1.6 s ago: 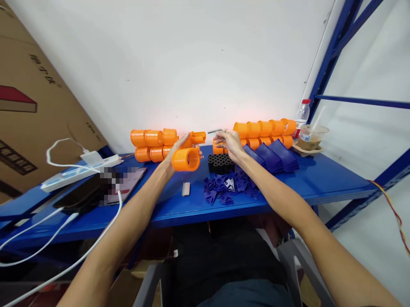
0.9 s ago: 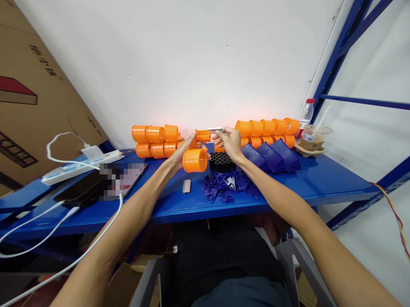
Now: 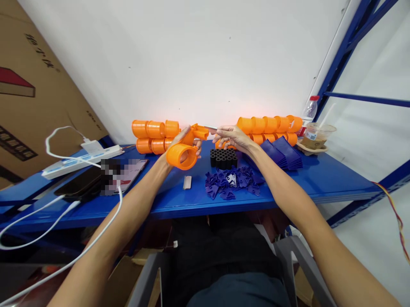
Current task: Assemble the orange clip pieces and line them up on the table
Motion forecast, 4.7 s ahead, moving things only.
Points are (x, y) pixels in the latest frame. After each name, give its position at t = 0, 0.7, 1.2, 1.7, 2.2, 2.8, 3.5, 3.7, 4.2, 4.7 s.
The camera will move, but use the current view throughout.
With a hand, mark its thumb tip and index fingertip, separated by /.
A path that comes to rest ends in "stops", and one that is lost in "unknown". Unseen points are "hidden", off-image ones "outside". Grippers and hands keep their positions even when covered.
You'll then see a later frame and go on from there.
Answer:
orange plastic tape-dispenser clip: (186, 148) (187, 154) (188, 155) (187, 143) (195, 145) (207, 120) (182, 127) stops
small metal blade strip: (210, 128) (208, 131) (206, 131) (193, 118) (196, 123) hidden hidden hidden hidden hidden
left hand: (191, 124)/(205, 136) (195, 126)/(208, 144) (193, 129)/(207, 148) (183, 119)/(195, 135) (187, 118)/(198, 130) (213, 147)/(209, 152) (215, 154)/(212, 155) (215, 153)/(212, 155) (214, 153)/(210, 156) (203, 141)/(202, 148)
right hand: (211, 131)/(213, 136) (210, 138)/(213, 140) (207, 136)/(210, 136) (207, 135)/(205, 129) (198, 159)/(188, 138) (211, 132)/(211, 114) (186, 134)/(186, 123) (185, 133)/(184, 121) (184, 127)/(186, 115) (223, 147)/(217, 139)

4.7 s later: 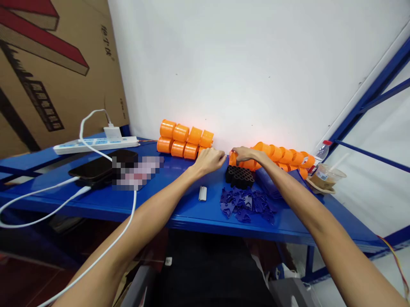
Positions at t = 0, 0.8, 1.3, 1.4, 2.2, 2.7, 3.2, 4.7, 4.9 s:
orange plastic tape-dispenser clip: (234, 159) (210, 146) (200, 139) (201, 139) (201, 140) (212, 157) (212, 157) (216, 160) (218, 161)
small metal blade strip: hidden hidden (200, 194) (200, 194) (227, 162) (244, 142) (242, 144) stops
left hand: (224, 156)/(219, 161) (210, 123)/(213, 135) (199, 118)/(207, 129) (199, 119)/(207, 128) (196, 122)/(207, 128) (218, 141)/(228, 152) (218, 140)/(227, 151) (221, 140)/(230, 151) (221, 141)/(231, 152)
right hand: (238, 165)/(232, 156) (212, 159)/(205, 145) (201, 198)/(202, 196) (201, 198)/(202, 196) (220, 166)/(224, 161) (248, 140)/(245, 143) (243, 139)/(244, 147) (241, 143)/(240, 150) (242, 144)/(241, 152)

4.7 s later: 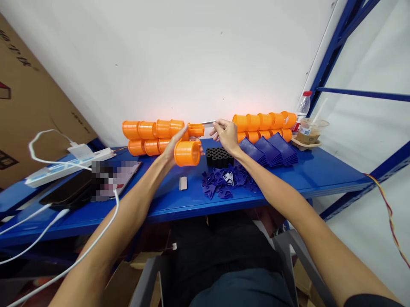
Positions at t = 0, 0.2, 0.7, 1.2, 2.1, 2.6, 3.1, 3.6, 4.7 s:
small metal blade strip: (208, 123) (209, 122) (206, 121) (204, 121) (201, 121) (200, 122) (199, 122) (199, 122) hidden
left hand: (187, 125)/(200, 134) (188, 126)/(201, 134) (188, 124)/(201, 134) (191, 123)/(205, 134) (191, 122)/(206, 135) (193, 122)/(206, 134) (194, 123)/(207, 133) (197, 122)/(206, 133) unknown
right hand: (210, 121)/(211, 129) (211, 123)/(212, 132) (206, 123)/(207, 131) (204, 125)/(204, 132) (200, 125)/(200, 126) (199, 126)/(199, 126) (197, 127)/(199, 124) (194, 130)/(200, 120) (193, 155)/(178, 135)

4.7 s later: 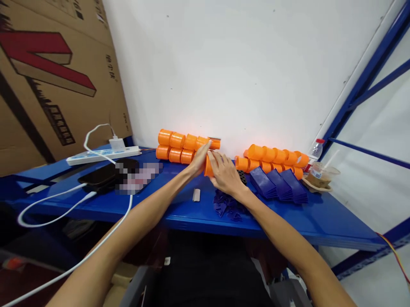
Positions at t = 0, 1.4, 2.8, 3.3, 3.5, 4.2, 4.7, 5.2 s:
right hand: (211, 172)/(204, 152) (207, 168)/(208, 154) (200, 152)/(202, 141) (201, 152)/(201, 143) (203, 149)/(203, 137) (242, 168)/(239, 165) (218, 162)/(219, 151) (213, 167)/(213, 159)

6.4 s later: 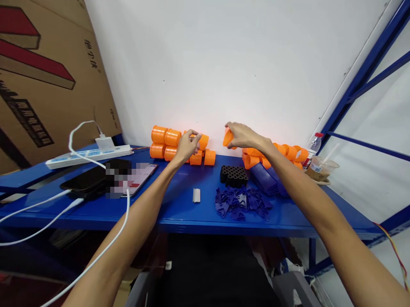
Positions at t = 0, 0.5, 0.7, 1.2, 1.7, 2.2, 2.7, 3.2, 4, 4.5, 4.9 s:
orange plastic tape-dispenser clip: (229, 138) (197, 145) (188, 139) (188, 140) (190, 142) (193, 145) (198, 153) (204, 158) (204, 156) (206, 157) (205, 159)
small metal blade strip: hidden hidden hidden (195, 196) (200, 187) (217, 166) (232, 146) (230, 144) stops
left hand: (201, 135)/(199, 138) (195, 125)/(198, 136) (178, 121)/(190, 133) (175, 120)/(192, 134) (182, 119)/(195, 130) (191, 126)/(202, 134) (202, 135)/(209, 143) (208, 139)/(216, 149) (206, 136)/(215, 146) (207, 137)/(217, 147) (208, 139)/(218, 152)
right hand: (230, 146)/(225, 130) (199, 158)/(190, 140) (200, 168)/(199, 166) (196, 199)/(195, 197) (203, 191)/(200, 190) (218, 151)/(220, 150) (235, 146)/(237, 147) (229, 144)/(235, 146) (233, 139)/(239, 144) (231, 140)/(238, 146) (228, 141)/(236, 145)

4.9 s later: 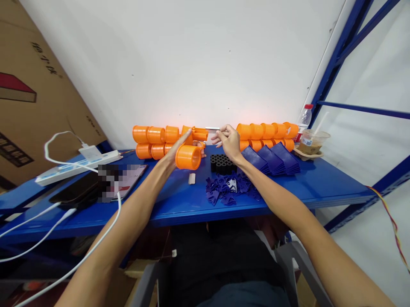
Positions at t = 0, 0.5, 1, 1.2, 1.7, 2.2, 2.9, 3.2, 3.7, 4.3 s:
orange plastic tape-dispenser clip: (191, 151) (186, 150) (190, 153) (190, 153) (194, 155) (146, 131) (146, 130) (146, 129) (148, 130) (149, 131)
small metal blade strip: (213, 129) (209, 128) (207, 128) (206, 129) (207, 132) (139, 106) (135, 105) (135, 105) (138, 106) (141, 108)
left hand: (190, 130)/(202, 141) (186, 125)/(195, 138) (192, 127)/(204, 139) (193, 129)/(205, 138) (197, 131)/(207, 140) (126, 115)/(144, 114) (123, 111)/(140, 109) (125, 112)/(138, 113) (128, 113)/(141, 112) (129, 112)/(144, 111)
right hand: (211, 129)/(219, 131) (212, 127)/(216, 133) (210, 129)/(216, 139) (210, 130)/(215, 140) (208, 132)/(218, 139) (200, 140)/(201, 129) (184, 139)/(185, 125) (184, 142)/(184, 128) (197, 127)/(196, 119) (190, 157)/(191, 162)

